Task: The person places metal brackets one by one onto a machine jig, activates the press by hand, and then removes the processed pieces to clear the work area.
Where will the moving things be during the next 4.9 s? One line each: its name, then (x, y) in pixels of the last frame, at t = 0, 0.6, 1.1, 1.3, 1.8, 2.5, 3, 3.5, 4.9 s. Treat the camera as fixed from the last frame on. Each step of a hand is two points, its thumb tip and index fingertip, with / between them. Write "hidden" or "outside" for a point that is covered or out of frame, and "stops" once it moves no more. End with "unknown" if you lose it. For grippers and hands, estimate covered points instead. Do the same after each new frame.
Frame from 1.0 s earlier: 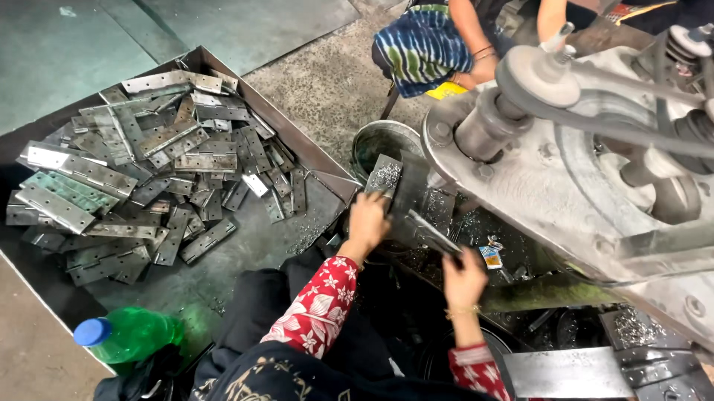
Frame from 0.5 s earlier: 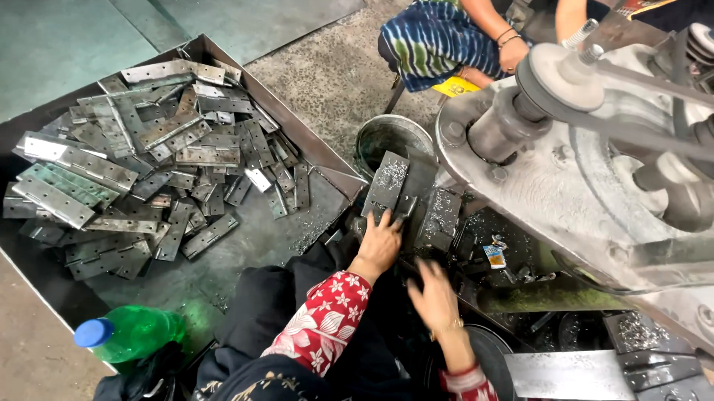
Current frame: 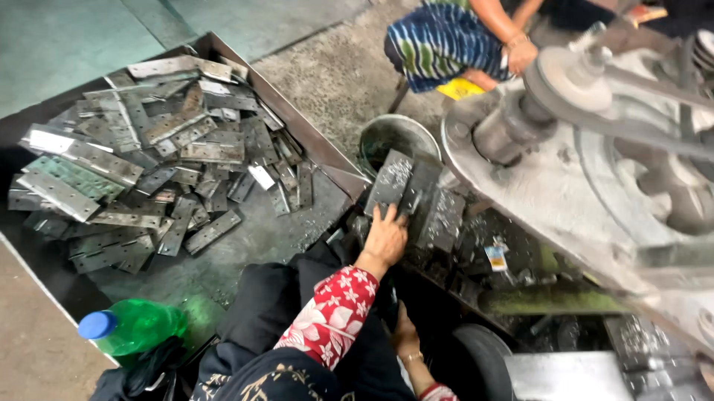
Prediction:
dark steel hinge bracket: (409, 205) (407, 196) (409, 195) (414, 196) (421, 192) (415, 181) (427, 185) (427, 185) hidden
steel hinge bracket with holes: (213, 232) (213, 232) (213, 232) (213, 232) (213, 232) (213, 232) (213, 232) (242, 247) (247, 241)
left hand: (399, 238)/(398, 230) (404, 229)/(401, 223) (403, 231)/(400, 222) (406, 228)/(405, 220) (410, 225)/(408, 218) (404, 220)/(402, 210) (276, 213)/(277, 211) (253, 255)/(250, 233) (239, 256)/(232, 231)
right hand: (382, 320)/(402, 298) (388, 324)/(403, 294) (380, 324)/(398, 296) (389, 322)/(405, 291) (393, 324)/(405, 296) (385, 321)/(398, 294) (410, 309)/(421, 281) (412, 312)/(421, 279) (399, 318)/(416, 287)

